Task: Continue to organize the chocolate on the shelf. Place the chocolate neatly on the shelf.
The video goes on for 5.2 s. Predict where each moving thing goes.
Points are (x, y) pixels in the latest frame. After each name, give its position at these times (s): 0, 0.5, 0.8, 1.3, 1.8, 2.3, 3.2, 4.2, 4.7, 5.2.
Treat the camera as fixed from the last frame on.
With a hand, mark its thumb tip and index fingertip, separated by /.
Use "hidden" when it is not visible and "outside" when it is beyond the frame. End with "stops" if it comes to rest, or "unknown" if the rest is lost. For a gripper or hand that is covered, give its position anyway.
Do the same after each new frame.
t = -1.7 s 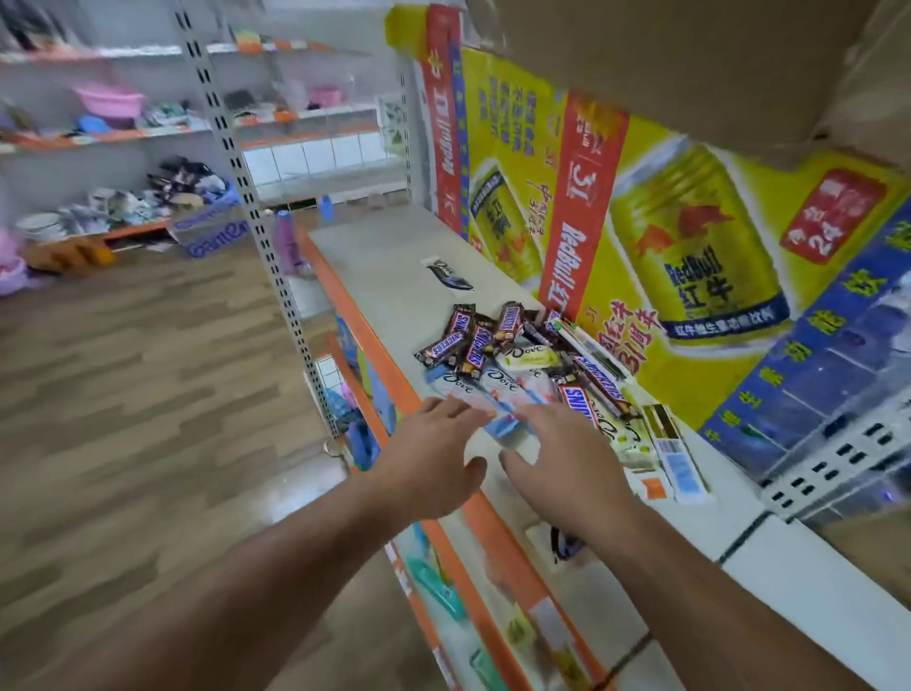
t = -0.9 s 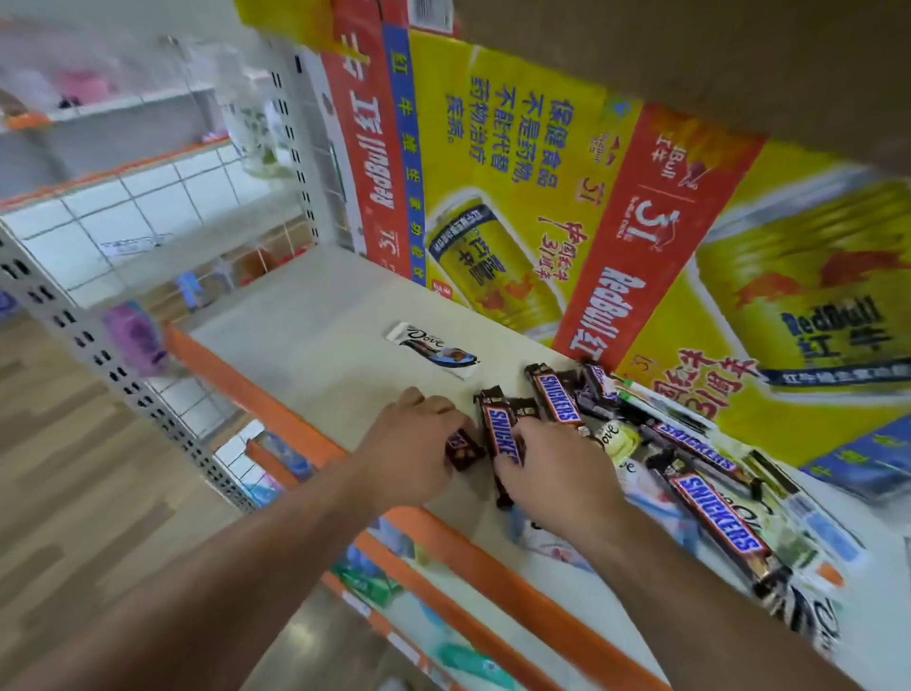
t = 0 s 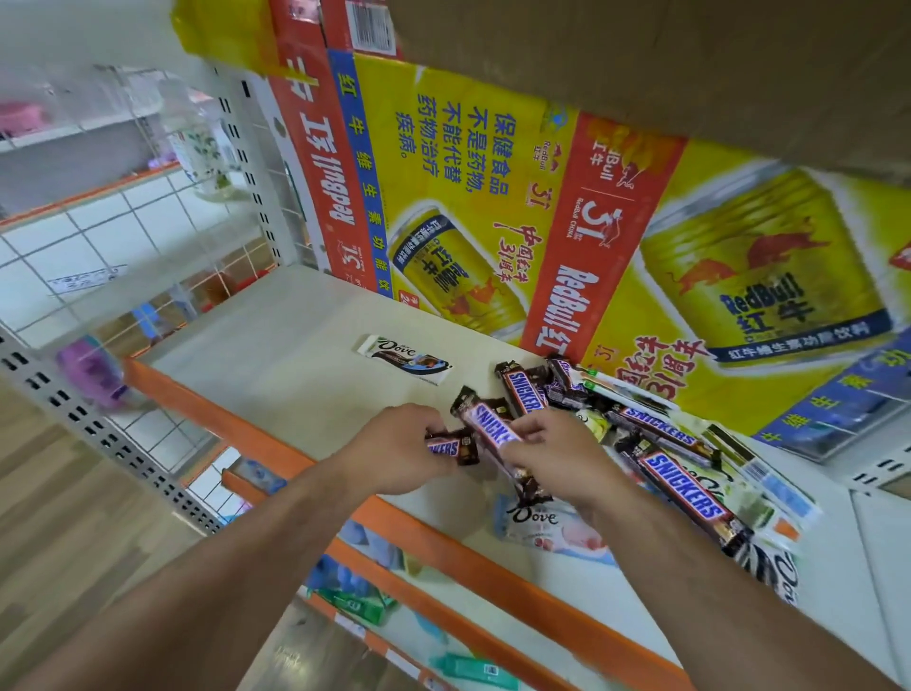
small Snickers bar: (448, 447) (605, 508) (738, 580) (890, 597) outside outside outside outside outside outside
large Snickers bar: (500, 440) (669, 499) (814, 620) outside outside outside outside outside outside outside
left hand: (455, 461)/(443, 448) (625, 536)/(626, 514) (789, 599)/(794, 596) (874, 653)/outside outside outside outside outside outside outside
right hand: (502, 452)/(502, 438) (701, 533)/(704, 524) (851, 665)/(838, 643) outside outside outside unknown

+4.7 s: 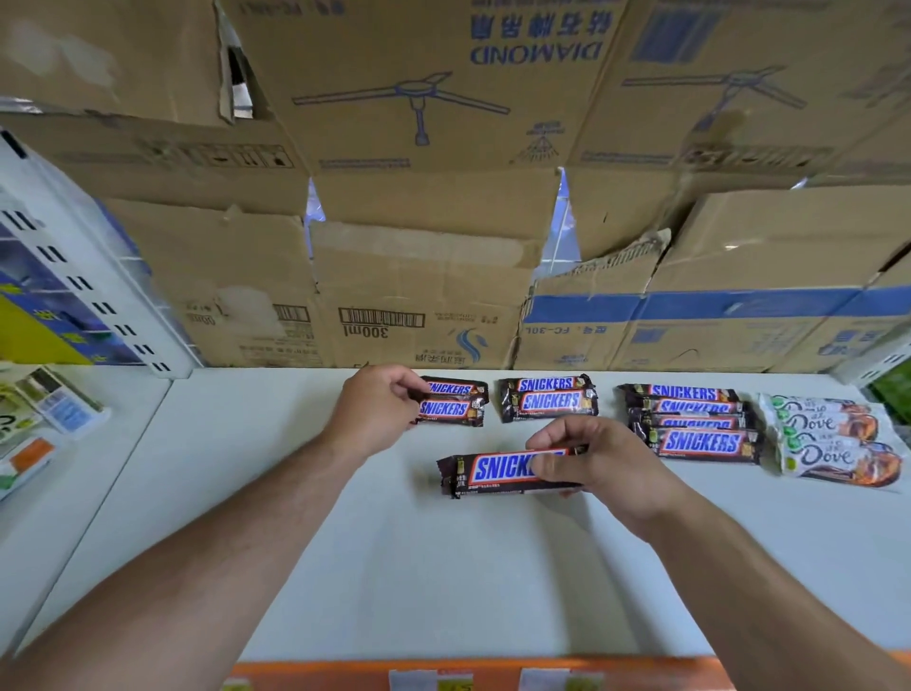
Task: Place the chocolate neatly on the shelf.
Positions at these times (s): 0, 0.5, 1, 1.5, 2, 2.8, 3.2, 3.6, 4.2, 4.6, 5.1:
small Snickers bar: (447, 409) (448, 408) (470, 396) (445, 406) stops
large Snickers bar: (514, 470) (516, 469) (535, 485) (690, 514) (725, 469) (684, 457) (702, 455) stops
left hand: (407, 408)/(427, 396) (403, 400)/(426, 384) (472, 392)/(491, 387) (625, 432)/(648, 425) (683, 436)/(695, 420) (638, 440)/(644, 411) (628, 521)/(614, 461) (502, 606)/(482, 526) outside outside outside
right hand: (527, 464)/(530, 453) (531, 465)/(533, 453) (551, 498)/(550, 472) (721, 533)/(709, 517) (750, 477)/(759, 467) (721, 466)/(738, 455) (689, 559)/(671, 522) (581, 639)/(554, 568) outside outside outside

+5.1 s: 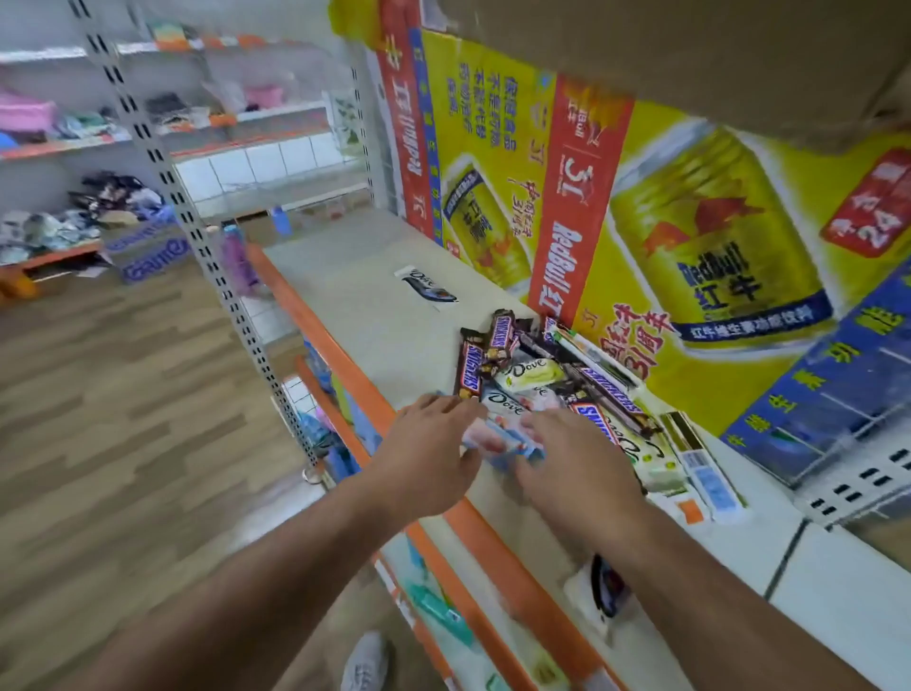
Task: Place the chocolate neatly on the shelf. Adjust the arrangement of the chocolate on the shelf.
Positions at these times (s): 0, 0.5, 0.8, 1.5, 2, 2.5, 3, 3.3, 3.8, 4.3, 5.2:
large Snickers bar: (470, 366) (468, 376) (467, 377) (490, 363) (581, 452) (682, 552) outside outside outside outside outside
light blue Dove bar: (510, 405) (510, 405) (508, 413) (567, 455) (695, 563) outside outside outside hidden hidden outside
left hand: (475, 440)/(486, 401) (446, 379)/(483, 360) (452, 371)/(478, 355) (485, 373)/(486, 362) (594, 466)/(587, 448) (690, 578)/(677, 549) outside outside outside outside outside
right hand: (513, 448)/(518, 426) (488, 403)/(501, 391) (488, 401)/(511, 392) (547, 422)/(557, 419) (693, 568)/(711, 544) outside/(813, 688) outside outside unknown

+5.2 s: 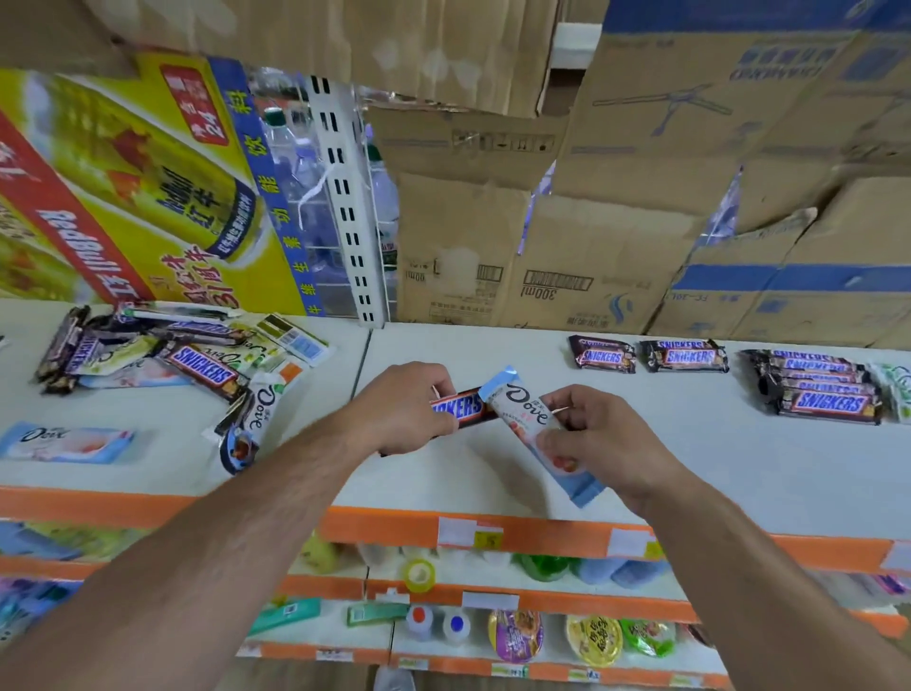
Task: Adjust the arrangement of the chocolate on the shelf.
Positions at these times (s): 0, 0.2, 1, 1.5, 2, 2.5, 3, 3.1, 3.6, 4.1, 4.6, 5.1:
large Snickers bar: (450, 410) (422, 395) (363, 365) (354, 373) (364, 375) (422, 392) (460, 388) (450, 393) (394, 419) (420, 447) (586, 491) (846, 553)
light blue Dove bar: (541, 435) (501, 408) (436, 373) (427, 354) (430, 347) stops
left hand: (454, 418)/(451, 400) (417, 394)/(416, 379) (356, 356)/(350, 344) (350, 364)/(342, 351) (359, 367)/(352, 355) (425, 388)/(423, 374) (459, 382)/(457, 374) (447, 388)/(448, 380) (373, 430)/(378, 418) (398, 456)/(406, 451) (611, 509)/(617, 507) outside
right hand: (536, 445)/(534, 417) (492, 415)/(492, 389) (423, 388)/(425, 365) (424, 361)/(425, 342) (433, 354)/(435, 347) (483, 340)/(476, 355) (497, 399)/(490, 398) (478, 416)/(473, 415) (408, 462)/(405, 471) (474, 435)/(474, 438) (676, 517)/(674, 533) outside

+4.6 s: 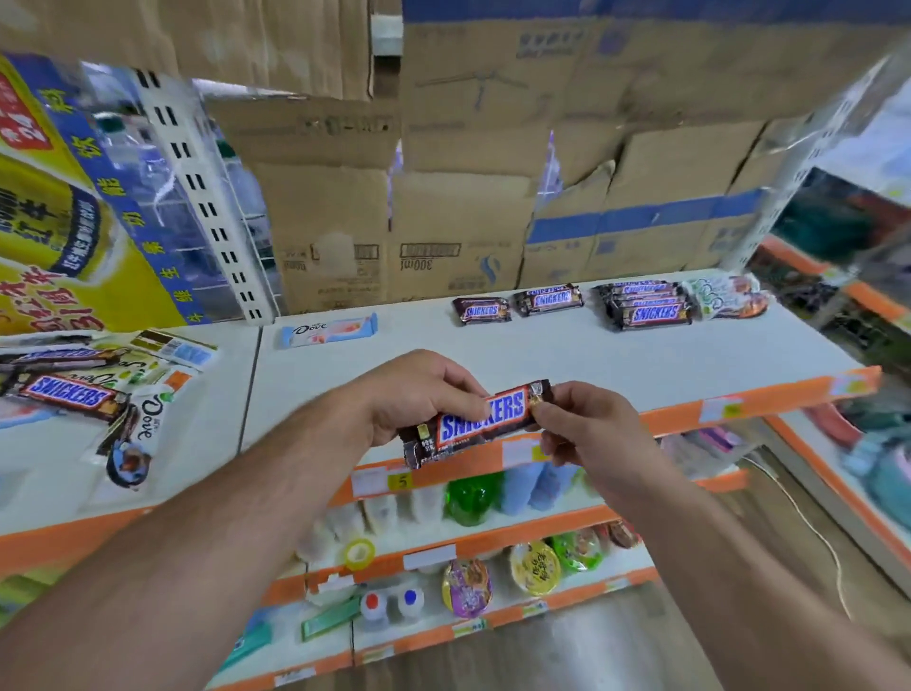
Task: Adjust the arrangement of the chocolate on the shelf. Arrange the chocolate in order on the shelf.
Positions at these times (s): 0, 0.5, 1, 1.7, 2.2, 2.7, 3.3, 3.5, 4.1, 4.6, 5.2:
large Snickers bar: (478, 420) (706, 416) (725, 371) (668, 327) (665, 319) stops
left hand: (484, 414)/(489, 412) (734, 411)/(739, 408) (751, 360)/(757, 359) (643, 289)/(649, 287) (654, 299)/(649, 293) (632, 343)/(612, 317) (410, 464)/(383, 428) (295, 522)/(265, 479) outside outside outside
right hand: (535, 409)/(534, 420) (778, 409)/(775, 417) (780, 356)/(775, 357) (691, 325)/(698, 321) (690, 309)/(701, 297) (667, 365)/(649, 339) (454, 445)/(426, 399) (341, 484)/(312, 433) (16, 511)/(0, 474) outside outside

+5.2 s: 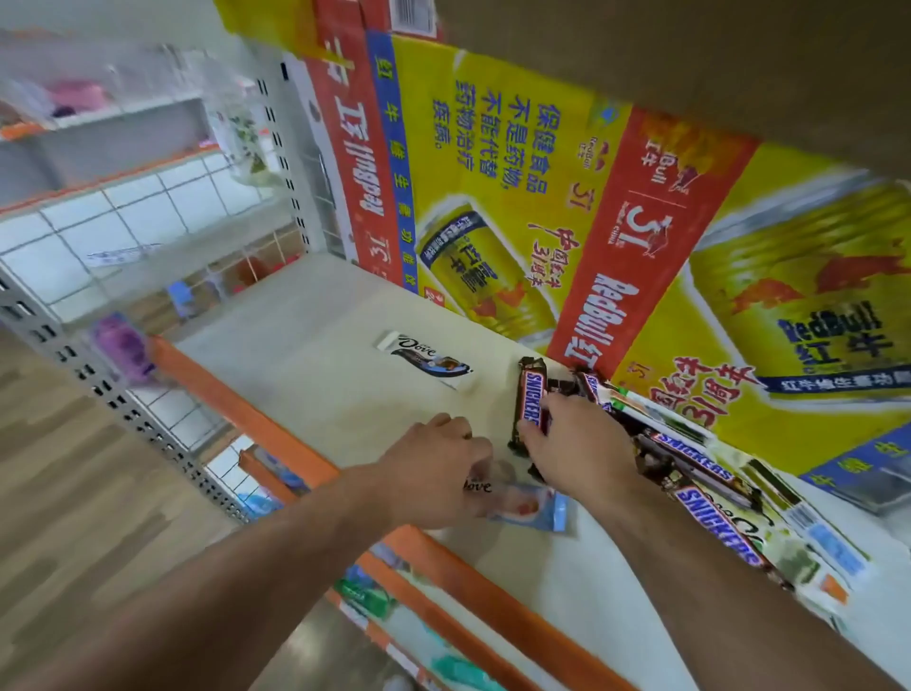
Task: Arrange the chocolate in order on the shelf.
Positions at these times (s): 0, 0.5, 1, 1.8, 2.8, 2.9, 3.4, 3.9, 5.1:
light blue Dove bar: (510, 500) (493, 487) (584, 527) outside outside outside hidden hidden hidden
large Snickers bar: (531, 403) (506, 414) (599, 426) (886, 677) outside outside hidden hidden outside
left hand: (503, 514)/(478, 477) (466, 488)/(466, 457) (565, 512)/(569, 498) outside outside outside unknown
right hand: (519, 419)/(541, 423) (518, 444)/(523, 437) (626, 456)/(628, 454) outside outside unknown

